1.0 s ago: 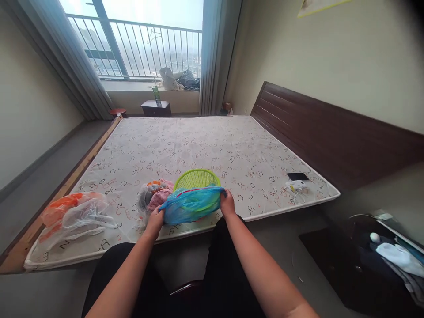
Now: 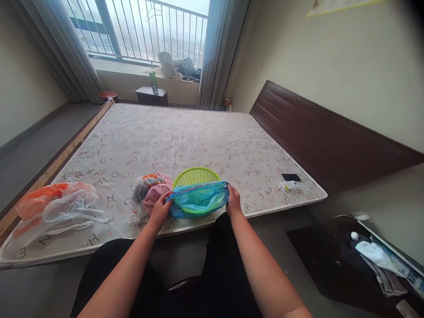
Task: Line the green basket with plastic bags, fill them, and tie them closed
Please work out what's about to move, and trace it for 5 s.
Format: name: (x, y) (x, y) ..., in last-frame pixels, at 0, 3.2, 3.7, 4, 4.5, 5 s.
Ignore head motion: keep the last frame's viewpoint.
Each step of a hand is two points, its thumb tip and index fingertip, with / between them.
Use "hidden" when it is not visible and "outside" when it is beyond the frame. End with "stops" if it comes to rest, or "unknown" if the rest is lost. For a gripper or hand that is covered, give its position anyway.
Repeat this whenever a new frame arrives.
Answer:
blue drawstring plastic bag: (199, 198) (195, 217) (197, 204) (197, 204) (193, 203) (197, 208)
green plastic basket: (197, 191) (195, 215) (197, 202) (198, 202) (198, 201) (202, 204)
left hand: (173, 197)/(173, 192) (173, 201)/(170, 203) (166, 196)/(164, 194) (176, 198)/(177, 194) (177, 201)/(175, 190) (179, 208)/(180, 194)
right hand: (229, 185)/(226, 187) (218, 188)/(217, 192) (220, 187)/(219, 185) (218, 189)/(217, 186) (193, 201)/(190, 199) (198, 196)/(196, 198)

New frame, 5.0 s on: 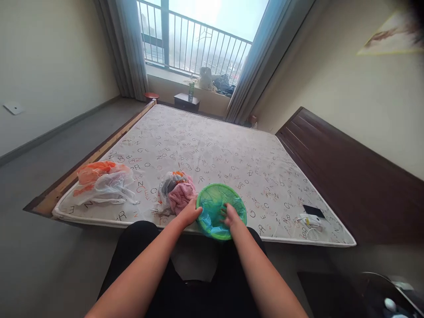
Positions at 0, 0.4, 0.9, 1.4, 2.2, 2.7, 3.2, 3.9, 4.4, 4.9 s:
right hand: (219, 202)/(216, 203) (228, 207)/(225, 206) (233, 226)/(234, 216) (235, 215)/(239, 207) (237, 214)/(244, 206) stops

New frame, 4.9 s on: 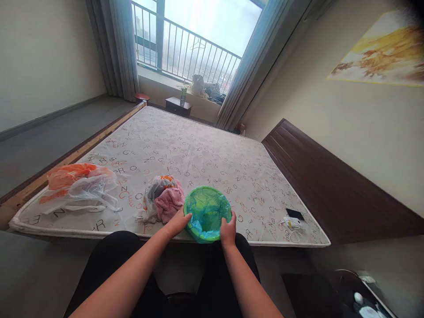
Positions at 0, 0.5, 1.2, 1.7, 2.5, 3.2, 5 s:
blue drawstring plastic bag: (207, 216) (207, 216) (207, 216) (207, 216) (207, 216) (207, 217) (211, 229)
green plastic basket: (207, 215) (207, 215) (207, 214) (207, 214) (207, 214) (207, 215) (213, 222)
left hand: (191, 214)/(191, 205) (191, 214)/(191, 205) (191, 214)/(191, 205) (191, 214)/(191, 205) (191, 214)/(190, 205) (190, 217)/(192, 205) (192, 222)/(198, 211)
right hand: (224, 218)/(231, 210) (224, 218)/(231, 210) (224, 218)/(231, 210) (224, 218)/(231, 210) (225, 218)/(231, 210) (225, 220)/(231, 210) (203, 212)/(204, 211)

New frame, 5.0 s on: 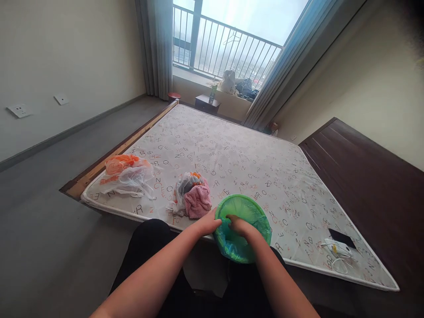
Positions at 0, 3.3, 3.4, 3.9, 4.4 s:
blue drawstring plastic bag: (240, 235) (239, 224) (240, 225) (234, 218) (225, 226)
green plastic basket: (242, 228) (243, 223) (245, 224) (235, 215) (230, 224)
left hand: (220, 223)/(226, 213) (220, 219)/(215, 214) (221, 221)/(216, 215) (204, 202)/(203, 201) (203, 205)/(204, 203)
right hand: (231, 215)/(231, 214) (258, 224)/(257, 222) (259, 223)/(258, 221) (253, 223)/(253, 222) (243, 227)/(243, 222)

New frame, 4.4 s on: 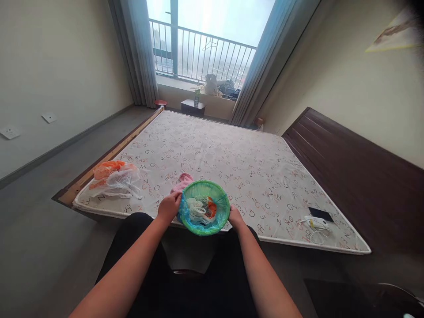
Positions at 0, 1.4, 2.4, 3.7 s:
blue drawstring plastic bag: (203, 212) (186, 224) (203, 214) (203, 213)
green plastic basket: (204, 208) (190, 222) (209, 210) (209, 210)
left hand: (182, 196)/(183, 194) (159, 200)/(153, 191) (185, 214)/(181, 212) (185, 215)/(184, 220)
right hand: (221, 211)/(222, 208) (207, 212)/(206, 210) (228, 210)/(231, 211) (227, 208)/(228, 208)

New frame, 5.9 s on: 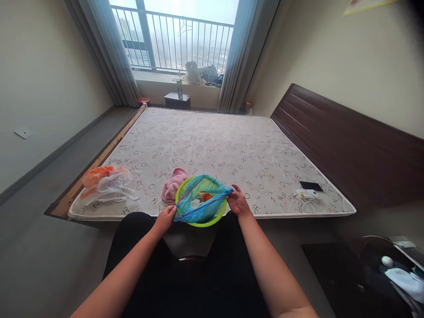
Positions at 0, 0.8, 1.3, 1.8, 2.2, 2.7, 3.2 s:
left hand: (178, 207)/(180, 212) (179, 209)/(181, 211) (180, 209)/(181, 211) (180, 209)/(180, 213) (175, 205)/(173, 212) (153, 199)/(152, 203) (184, 187)/(180, 175)
right hand: (231, 193)/(234, 186) (220, 198)/(216, 193) (226, 195)/(223, 197) (230, 192)/(233, 195) (241, 188)/(244, 192) (240, 196)/(239, 197) (230, 187)/(231, 189)

